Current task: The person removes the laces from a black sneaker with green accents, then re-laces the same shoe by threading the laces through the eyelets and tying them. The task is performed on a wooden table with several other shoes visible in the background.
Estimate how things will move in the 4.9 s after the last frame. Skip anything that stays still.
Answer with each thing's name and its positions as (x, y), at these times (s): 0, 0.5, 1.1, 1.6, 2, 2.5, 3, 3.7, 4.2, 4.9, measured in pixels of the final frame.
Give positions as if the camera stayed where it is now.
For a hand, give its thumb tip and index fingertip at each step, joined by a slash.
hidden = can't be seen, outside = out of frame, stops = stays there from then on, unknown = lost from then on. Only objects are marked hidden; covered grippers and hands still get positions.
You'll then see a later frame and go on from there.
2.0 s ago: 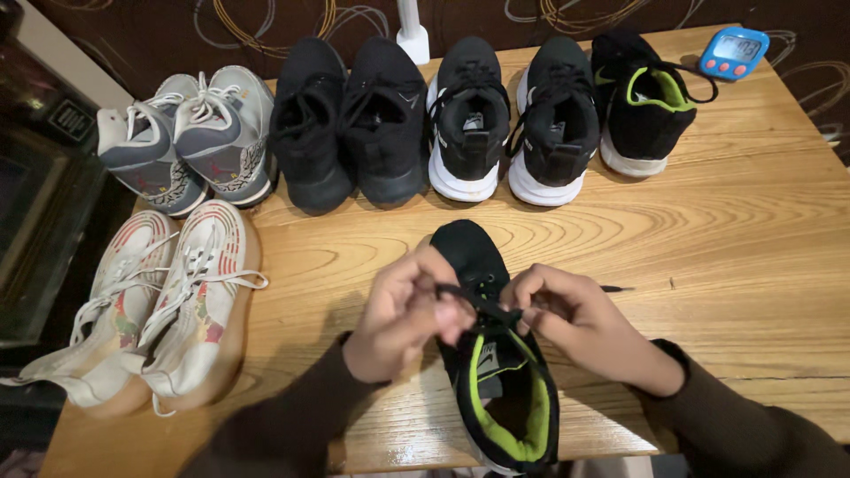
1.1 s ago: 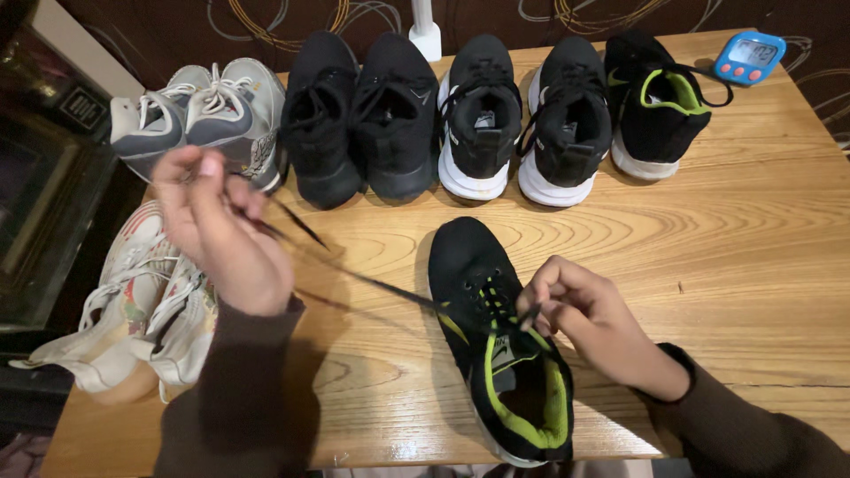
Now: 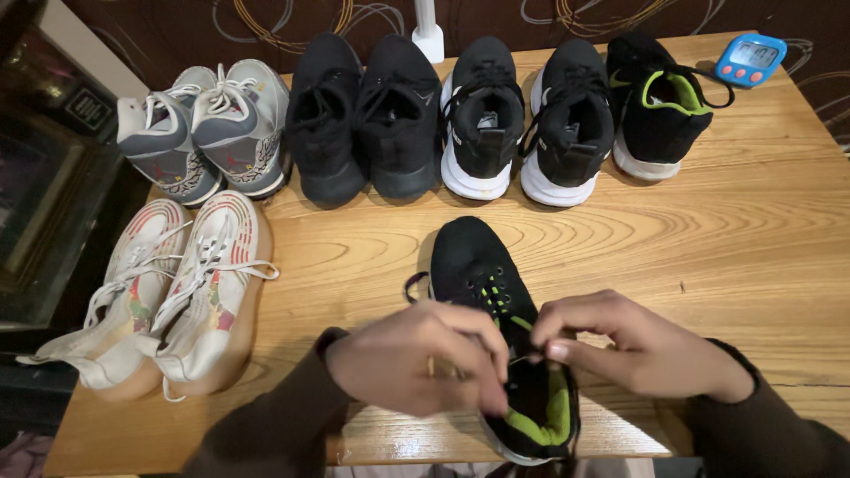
black sneaker with green lining: (505, 340) (507, 342) (495, 354) (487, 332) (487, 332) (487, 332) (493, 337) (497, 339) (497, 338) (501, 345)
black shoelace: (497, 303) (508, 325) (499, 330) (484, 305) (486, 310) (488, 302) (505, 313) stops
left hand: (493, 397)/(487, 398) (495, 361)/(491, 344) (485, 345)/(460, 333) (312, 195)/(336, 206) (148, 176)/(181, 173) (381, 251)/(393, 225) (493, 331)/(489, 300) (493, 329)/(487, 321) (490, 321)/(486, 312) (487, 337)/(480, 323)
right hand: (547, 354)/(539, 356) (536, 353)/(518, 329) (543, 365)/(533, 356) (624, 321)/(633, 323) (841, 231)/(827, 255) (729, 198)/(746, 201) (511, 360)/(517, 311) (517, 347)/(520, 318) (515, 343)/(506, 316) (523, 327)/(531, 333)

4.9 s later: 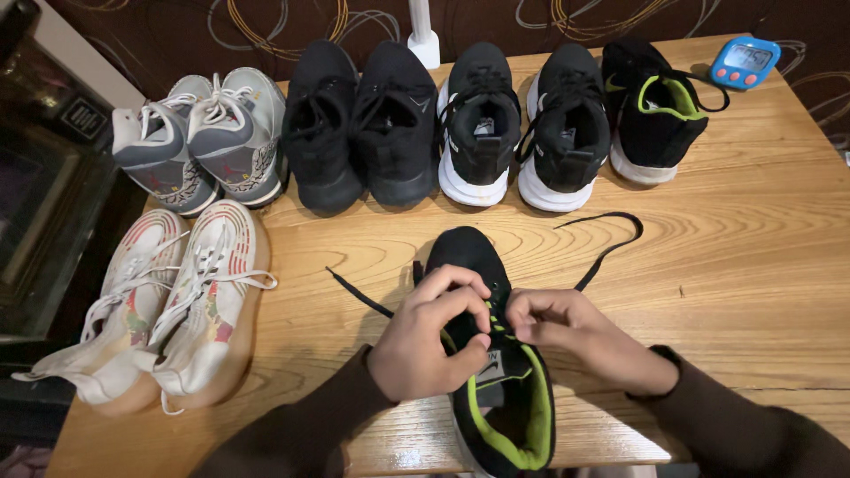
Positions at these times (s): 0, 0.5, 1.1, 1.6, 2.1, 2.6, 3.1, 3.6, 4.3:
black shoelace: (502, 319) (516, 327) (515, 335) (458, 305) (415, 302) (400, 280) (389, 290) (372, 278) (408, 272)
left hand: (483, 345)/(476, 331) (476, 347)/(468, 327) (502, 379)/(489, 361) (432, 274)/(428, 267) (361, 242)/(374, 272) (270, 191)/(308, 217) (271, 196)/(279, 175) (483, 390)/(470, 318) (460, 324)/(490, 312)
right hand: (519, 334)/(528, 339) (537, 334)/(558, 335) (540, 370)/(515, 320) (516, 389)/(494, 277) (515, 388)/(491, 286) (516, 390)/(488, 311) (514, 385)/(488, 308) (510, 351)/(489, 331) (532, 358)/(501, 368)

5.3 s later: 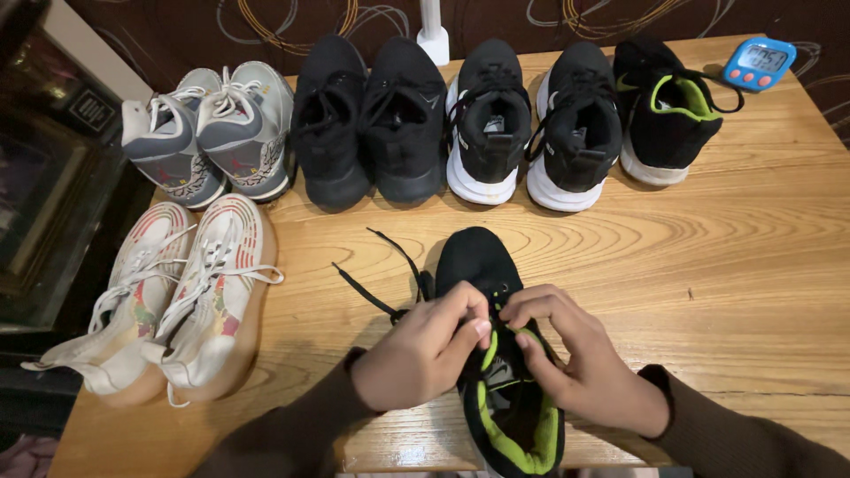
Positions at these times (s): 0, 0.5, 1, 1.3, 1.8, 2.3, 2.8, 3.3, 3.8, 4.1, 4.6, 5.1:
black shoelace: (420, 285) (445, 309) (416, 285) (402, 273) (398, 286) (366, 239) (366, 239) (392, 272) (447, 286) (438, 303) (418, 279) (408, 275)
left hand: (482, 330)/(478, 328) (435, 277)/(454, 237) (329, 241)/(356, 186) (197, 210)/(213, 173) (195, 194)/(201, 190) (485, 319)/(480, 303) (498, 334)/(491, 320) (491, 330)/(485, 322) (437, 263)/(447, 278) (453, 290)/(428, 264) (345, 218)/(362, 232) (250, 188)/(307, 212)
right hand: (521, 343)/(518, 326) (532, 343)/(532, 338) (531, 348)/(530, 353) (529, 347)/(530, 354) (529, 346)/(529, 351) (519, 342)/(529, 326) (525, 330)/(534, 331) (518, 356)/(527, 346) (520, 355)/(526, 344) (525, 353)/(529, 342) (525, 348)/(529, 337) (529, 341)/(538, 331)

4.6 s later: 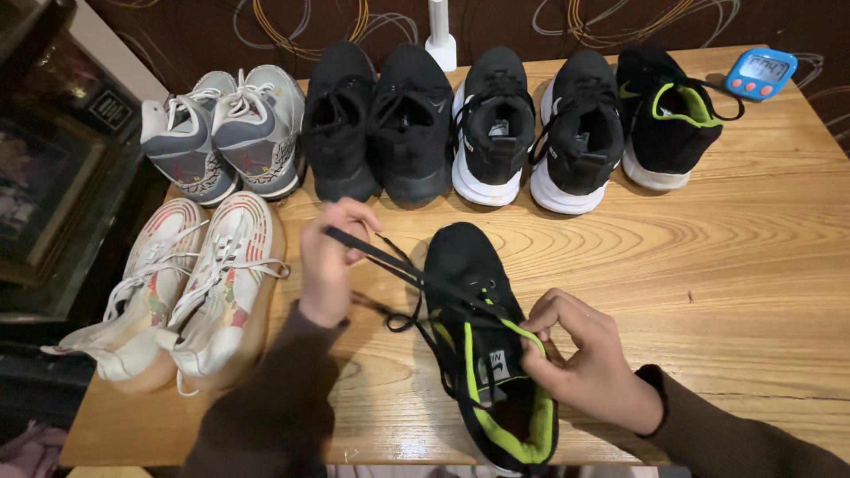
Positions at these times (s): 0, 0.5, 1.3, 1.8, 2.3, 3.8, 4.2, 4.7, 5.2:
black shoelace: (422, 279) (412, 275) (409, 276) (431, 347) (412, 280) (538, 269) (554, 278) (570, 277) (570, 283)
left hand: (352, 217)/(369, 231) (262, 187)/(316, 211) (166, 174)/(200, 174) (443, 296)/(419, 308) (491, 358)/(460, 346) (481, 354)/(451, 349) stops
right hand: (526, 347)/(530, 336) (531, 340)/(539, 331) (534, 335)/(546, 330) (517, 321)/(511, 304) (507, 315)/(497, 303) (587, 216)/(573, 226) (591, 249)/(585, 259) (771, 128)/(755, 157) (818, 105)/(822, 120)

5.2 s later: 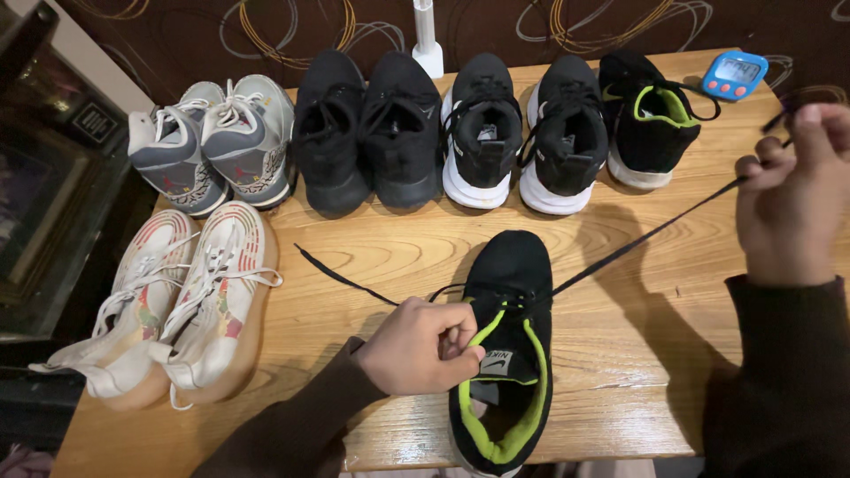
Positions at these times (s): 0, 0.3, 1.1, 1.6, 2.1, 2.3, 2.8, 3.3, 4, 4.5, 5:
black shoelace: (564, 285) (550, 242) (509, 269) (500, 306) (490, 310) (480, 356) (513, 318) (504, 316) (500, 317) (484, 317) (484, 319)
left hand: (479, 358)/(449, 353) (485, 344)/(455, 346) (482, 323)/(478, 297) (448, 309)/(452, 327) (469, 360)/(451, 367) (449, 361)/(441, 388) (467, 329)/(443, 330) (469, 367)/(463, 368) (491, 332)/(486, 311) (473, 315)/(470, 312) (481, 327)/(472, 320)
right hand: (794, 110)/(798, 124) (596, 232)/(613, 193) (514, 328)/(499, 303) (523, 331)/(505, 337) (535, 319)/(504, 272) (515, 335)/(493, 310) (681, 357)/(688, 345) (532, 365)/(532, 331) (511, 373)/(524, 339) (523, 362)/(524, 341) (522, 359)/(526, 342)

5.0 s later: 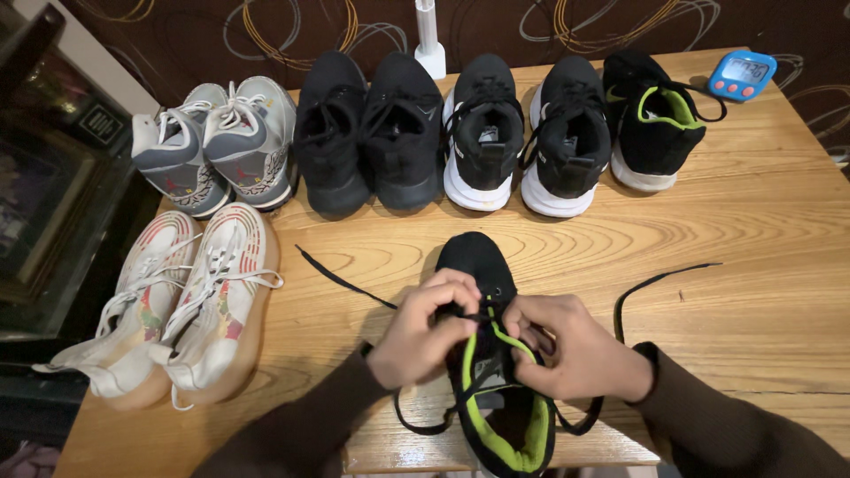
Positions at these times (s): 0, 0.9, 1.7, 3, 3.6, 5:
black shoelace: (481, 319) (421, 285) (404, 276) (409, 316) (426, 370) (411, 330)
left hand: (478, 327)/(468, 320) (405, 253)/(405, 247) (287, 201)/(325, 218) (421, 299)/(435, 290) (443, 303)/(439, 293) (328, 258)/(366, 232)
right hand: (519, 359)/(523, 342) (526, 352)/(527, 338) (541, 344)/(546, 327) (508, 340)/(486, 290) (509, 346)/(509, 341) (528, 339)/(527, 321)

